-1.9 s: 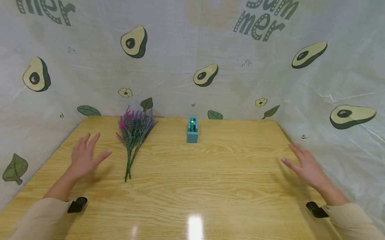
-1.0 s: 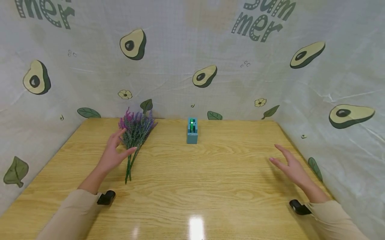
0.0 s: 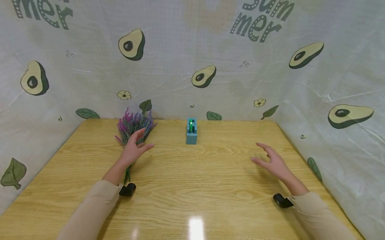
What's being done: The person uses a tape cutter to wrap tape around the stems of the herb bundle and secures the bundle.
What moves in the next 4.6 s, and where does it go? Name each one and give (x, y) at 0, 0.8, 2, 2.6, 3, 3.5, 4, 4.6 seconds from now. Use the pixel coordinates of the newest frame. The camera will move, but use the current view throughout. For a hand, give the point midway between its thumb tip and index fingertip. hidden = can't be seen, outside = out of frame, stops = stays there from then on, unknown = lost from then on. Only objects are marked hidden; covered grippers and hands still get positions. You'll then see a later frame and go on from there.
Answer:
left hand: (148, 137) (163, 136) (179, 135) (187, 132) (190, 131) stops
right hand: (258, 152) (243, 152) (223, 146) (212, 143) (205, 141) (196, 135) (192, 133) (192, 133)

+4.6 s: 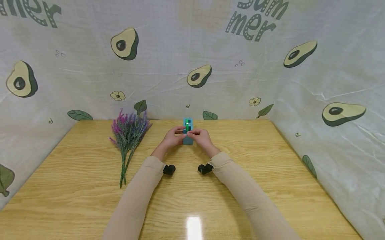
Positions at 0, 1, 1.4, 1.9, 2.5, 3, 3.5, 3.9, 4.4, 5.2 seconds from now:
strip of clear tape: hidden (189, 131) (189, 134) (189, 137) (190, 141) (191, 147) (190, 153) stops
left hand: (186, 131) (186, 131) (186, 131) (186, 131) (186, 131) (186, 131) (186, 131) (186, 131) (178, 132) (161, 137)
right hand: (188, 134) (190, 133) (190, 137) (190, 142) (190, 151) (192, 162) (192, 174) (193, 179) stops

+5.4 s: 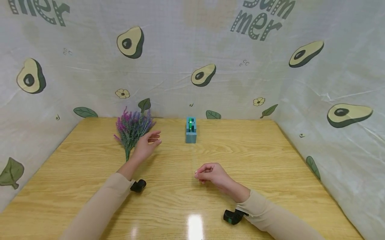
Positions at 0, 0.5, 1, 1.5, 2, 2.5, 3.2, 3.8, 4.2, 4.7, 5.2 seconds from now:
purple lavender herb bundle: (131, 137) (131, 137) (131, 137) (131, 137) (132, 138) (136, 136) (138, 137) (138, 139) (148, 145) (157, 156) (168, 167)
strip of clear tape: (194, 155) (194, 155) (194, 155) (193, 155) (194, 156) (194, 156) (194, 156) (195, 152) (196, 148) (199, 137) (199, 133)
left hand: (160, 137) (147, 142) (132, 148) (124, 158) (127, 165) (128, 165) (129, 161) (122, 165) (120, 173) (121, 180) (125, 186)
right hand: (196, 178) (197, 179) (196, 179) (196, 179) (196, 179) (196, 180) (196, 180) (200, 173) (200, 165) (205, 148) (206, 141)

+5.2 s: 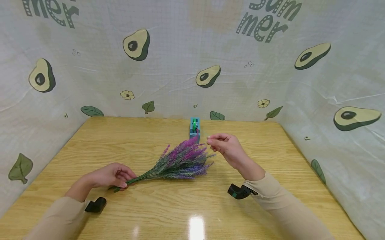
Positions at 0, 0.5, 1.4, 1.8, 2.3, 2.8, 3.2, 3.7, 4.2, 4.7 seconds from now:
purple lavender herb bundle: (171, 167) (200, 164) (228, 164) (226, 165) (238, 162) (236, 154) (236, 151) (238, 151) stops
strip of clear tape: (203, 133) (201, 134) (200, 138) (200, 140) (201, 144) (199, 150) (199, 151) (199, 153) (199, 153) hidden
left hand: (130, 184) (164, 174) (193, 168) (184, 169) (191, 170) (194, 163) stops
right hand: (210, 141) (208, 140) (205, 148) (205, 150) (205, 156) (203, 166) (201, 170) (200, 174) (200, 169) (200, 180)

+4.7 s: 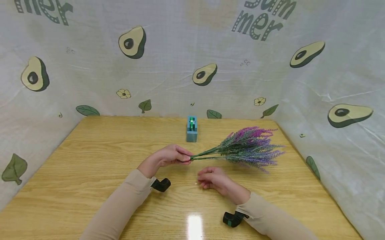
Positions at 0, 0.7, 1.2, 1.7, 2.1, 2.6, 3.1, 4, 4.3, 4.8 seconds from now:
right hand: (197, 178) (202, 162) (205, 163) (204, 161) (203, 161) (203, 162) (204, 161) (202, 161) (200, 160) (199, 160)

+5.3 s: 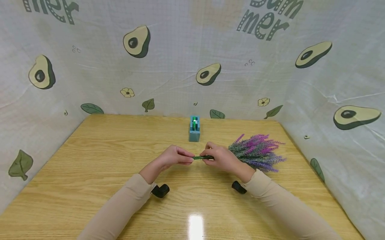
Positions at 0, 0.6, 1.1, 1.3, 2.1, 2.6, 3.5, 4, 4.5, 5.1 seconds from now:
right hand: (202, 161) (202, 161) (202, 161) (203, 160) (206, 163) (211, 163) (208, 161) stops

